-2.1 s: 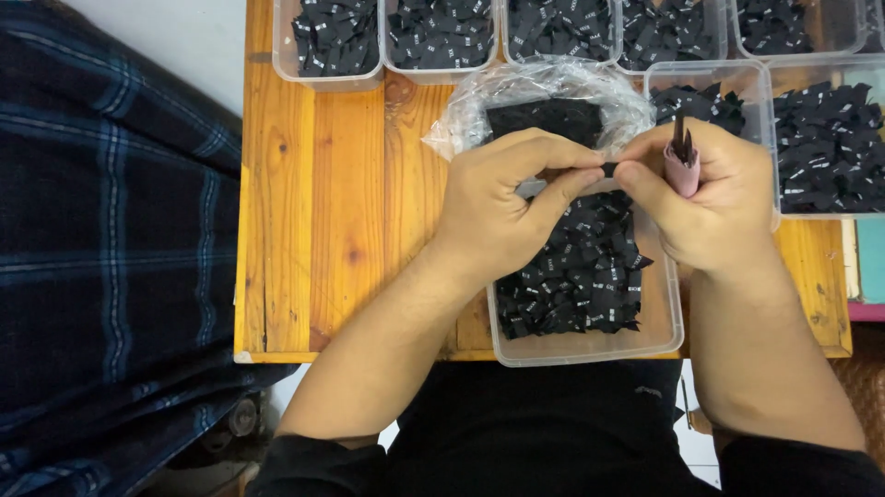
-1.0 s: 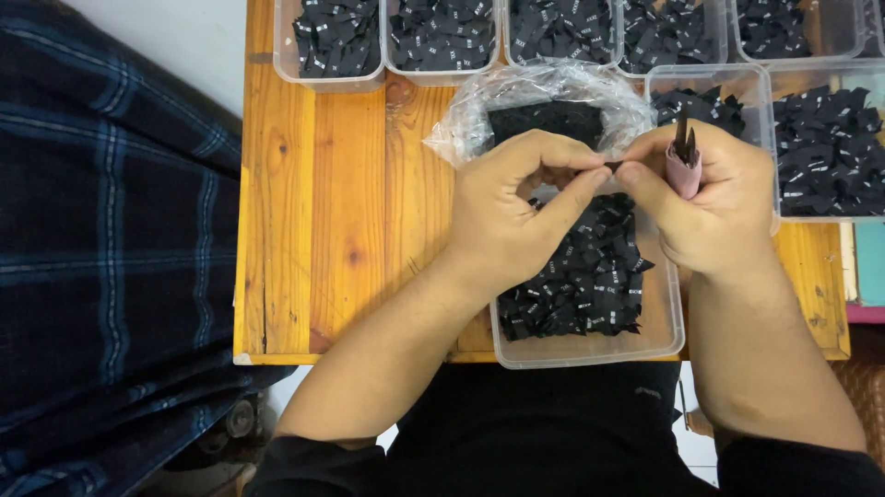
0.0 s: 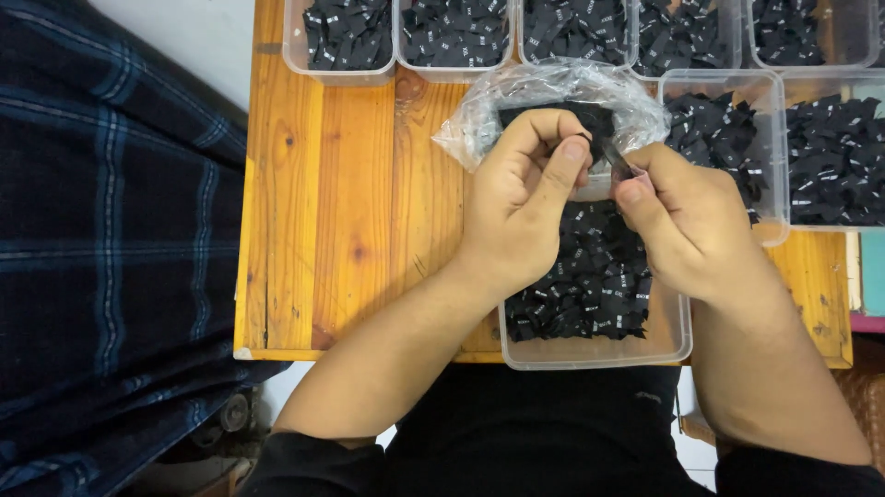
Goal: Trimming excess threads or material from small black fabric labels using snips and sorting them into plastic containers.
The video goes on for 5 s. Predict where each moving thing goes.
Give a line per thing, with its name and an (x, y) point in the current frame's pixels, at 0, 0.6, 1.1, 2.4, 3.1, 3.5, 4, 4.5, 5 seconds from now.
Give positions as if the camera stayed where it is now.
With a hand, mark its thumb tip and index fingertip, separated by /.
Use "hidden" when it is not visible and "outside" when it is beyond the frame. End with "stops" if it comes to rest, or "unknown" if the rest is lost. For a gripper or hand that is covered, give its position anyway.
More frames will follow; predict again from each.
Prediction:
left hand: (578, 143)/(586, 146) (579, 146)/(587, 144) (583, 147)/(589, 144) (582, 144)/(587, 139) (591, 150)/(592, 143) (591, 149)/(594, 144) (589, 147)/(593, 143) (596, 151)/(599, 146) (594, 152)/(598, 148)

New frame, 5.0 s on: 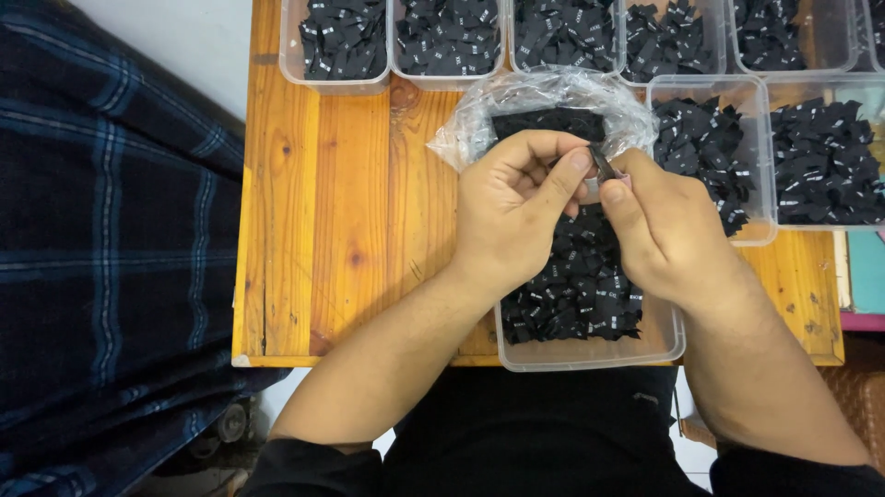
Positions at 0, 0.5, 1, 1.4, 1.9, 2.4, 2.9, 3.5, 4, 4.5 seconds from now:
pink-handled thread snips: (613, 177) (610, 176) (610, 166) (607, 160) (614, 158) (673, 175) (653, 180) (658, 184) (694, 163) (690, 166)
small black fabric label: (588, 146) (583, 144) (581, 138) (570, 131) (560, 130) (589, 171) (587, 165) (595, 187) (618, 167) (618, 175)
left hand: (583, 156)/(587, 153) (579, 154)/(583, 150) (578, 148)/(583, 147) (565, 141)/(568, 129) (551, 136)/(561, 128) (584, 178)/(590, 116) (597, 175)/(570, 82) (598, 200)/(592, 90) (611, 183)/(614, 163) (616, 182)/(621, 164)
right hand: (613, 185)/(617, 200) (608, 184)/(619, 206) (614, 171)/(628, 206) (607, 166)/(621, 198) (595, 164)/(620, 151) (614, 167)/(618, 153) (598, 178)/(605, 180) (608, 186)/(615, 184) (631, 164)/(635, 159) (625, 169)/(634, 168)

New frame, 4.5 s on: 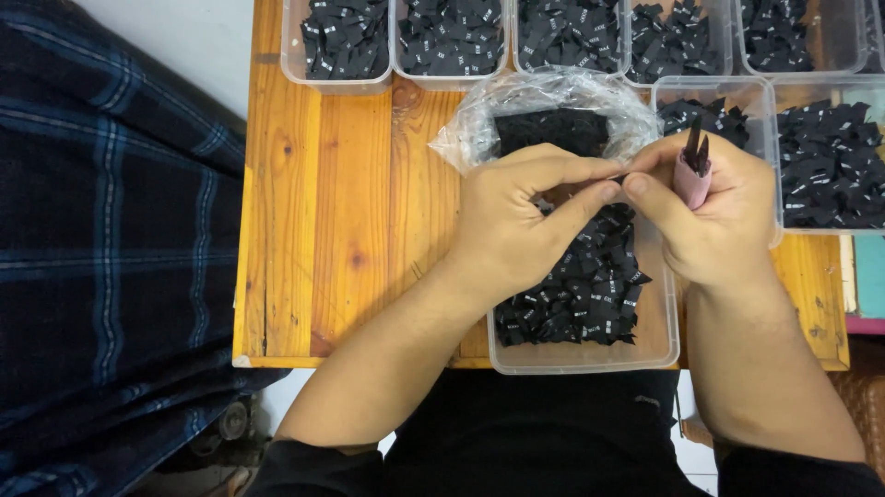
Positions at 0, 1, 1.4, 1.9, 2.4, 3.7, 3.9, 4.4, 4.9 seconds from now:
pink-handled thread snips: (693, 170) (667, 165) (618, 186) (614, 189) (613, 189) (607, 188) (606, 187) (602, 183) (601, 177)
small black fabric label: (619, 178) (582, 154) (572, 153) (583, 163) (587, 164) (585, 163) (585, 162) (581, 158) (579, 153)
left hand: (617, 186)/(623, 168) (584, 164)/(587, 164) (574, 163)/(580, 168) (587, 173)/(591, 179) (586, 175)/(590, 177) (583, 174)/(585, 175) (584, 173)/(585, 175) (581, 171)/(583, 172) (579, 164)/(578, 169)
right hand: (627, 172)/(636, 171) (642, 175)/(621, 157) (631, 196)/(608, 202) (621, 199)/(611, 204) (620, 198)/(609, 199) (612, 199)/(613, 212) (611, 198)/(615, 214) (608, 194)/(616, 215) (607, 185)/(617, 216)

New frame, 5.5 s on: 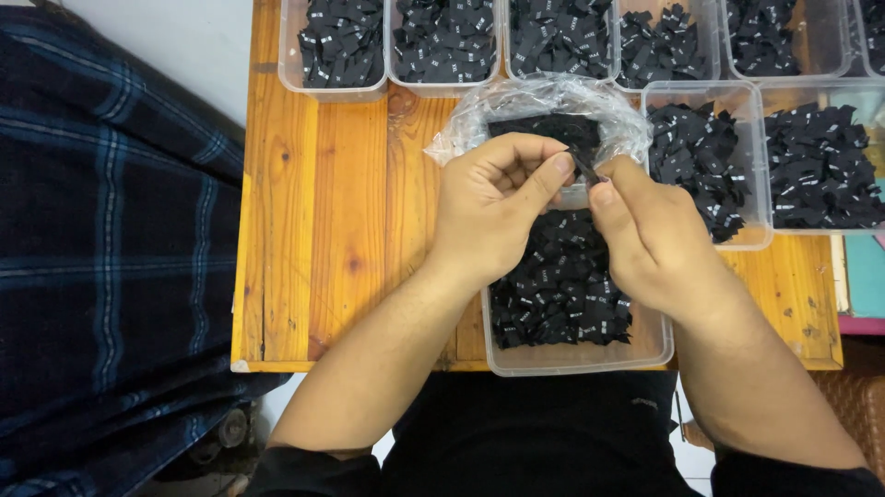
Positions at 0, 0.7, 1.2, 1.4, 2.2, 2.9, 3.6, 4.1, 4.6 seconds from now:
pink-handled thread snips: (596, 179) (604, 168) (629, 156) (627, 158) (630, 158) (678, 165) (727, 173) (789, 138) (752, 164)
small black fabric label: (568, 150) (568, 147) (542, 135) (546, 137) (538, 130) (547, 138) (646, 168) hidden hidden
left hand: (567, 162)/(568, 160) (568, 158)/(568, 157) (520, 149)/(546, 122) (514, 150)/(549, 125) (514, 143)/(540, 118) (544, 146)/(559, 131) (594, 205)/(609, 178) (555, 236)/(562, 254) (591, 212)/(594, 214)
right hand: (603, 191)/(597, 201) (610, 179)/(605, 198) (618, 164)/(621, 121) (619, 164)/(621, 98) (616, 168)/(637, 105) (625, 165)/(630, 138) (664, 172)/(670, 172) (742, 146)/(777, 132) (702, 162)/(686, 147)

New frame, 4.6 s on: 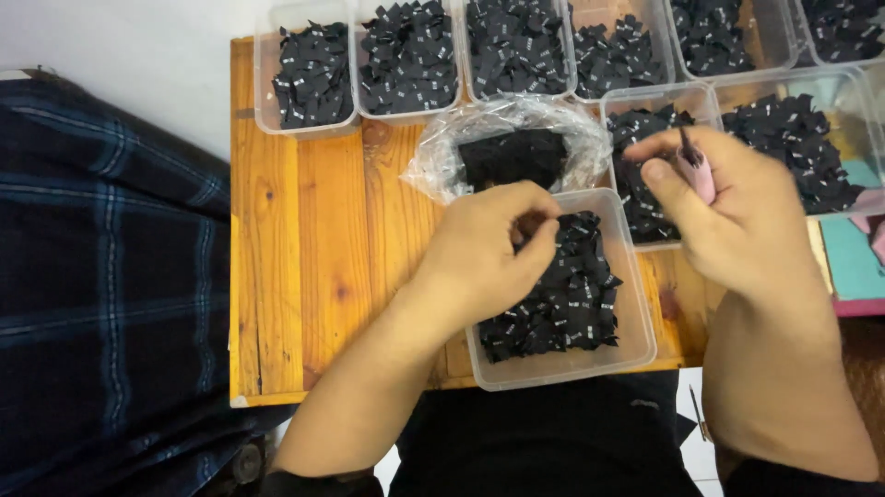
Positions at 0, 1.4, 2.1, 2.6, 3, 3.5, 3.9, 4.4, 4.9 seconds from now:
pink-handled thread snips: (696, 167) (623, 183) (585, 176) (568, 193) (557, 201) stops
small black fabric label: (523, 232) (530, 188) (522, 173) (521, 177) (518, 182) (521, 186) stops
left hand: (548, 226)/(554, 227) (522, 191)/(509, 145) (522, 185)/(524, 182) (519, 188)/(519, 182) (515, 192)/(518, 193) (516, 194)/(521, 195) stops
right hand: (649, 168)/(635, 156) (565, 191)/(562, 181) (569, 194)/(544, 174) (570, 203)/(545, 193) (558, 207)/(555, 207) (558, 211)/(568, 222) (557, 213)/(563, 220) (557, 215)/(554, 213) (556, 215)/(560, 221)

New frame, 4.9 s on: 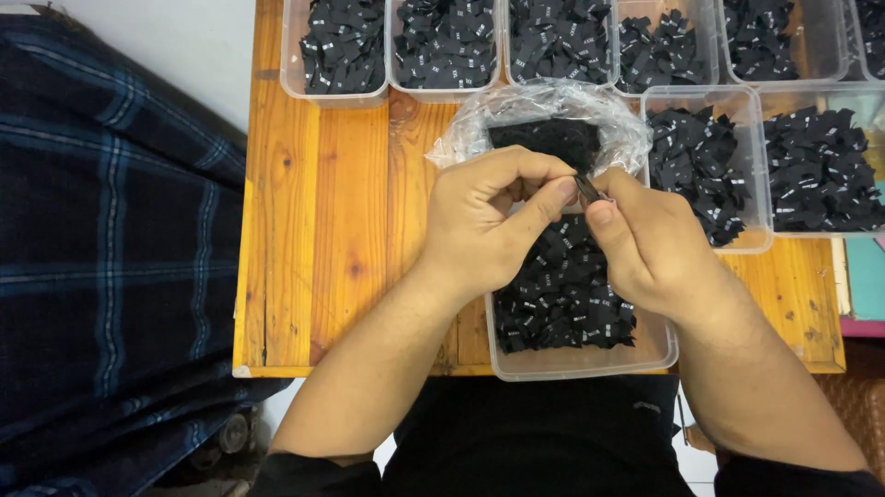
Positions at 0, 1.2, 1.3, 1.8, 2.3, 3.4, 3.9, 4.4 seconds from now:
pink-handled thread snips: (593, 197) (589, 195) (589, 195) (588, 193) (584, 190) (589, 188) (601, 178) (647, 185)
small black fabric label: (573, 175) (570, 173) (570, 173) (568, 171) (566, 170) (567, 166) (573, 165) (555, 163)
left hand: (571, 184)/(573, 188) (567, 181)/(569, 185) (566, 181)/(569, 185) (565, 182)/(567, 184) (560, 176)/(568, 175) (560, 173)/(569, 171) (564, 165)/(571, 156) (560, 171)/(562, 155)
right hand: (598, 207)/(596, 215) (591, 205)/(598, 221) (590, 205)/(599, 221) (589, 204)/(600, 222) (592, 192)/(588, 221) (602, 187)/(591, 215) (614, 179)/(596, 206) (594, 195)/(609, 180)

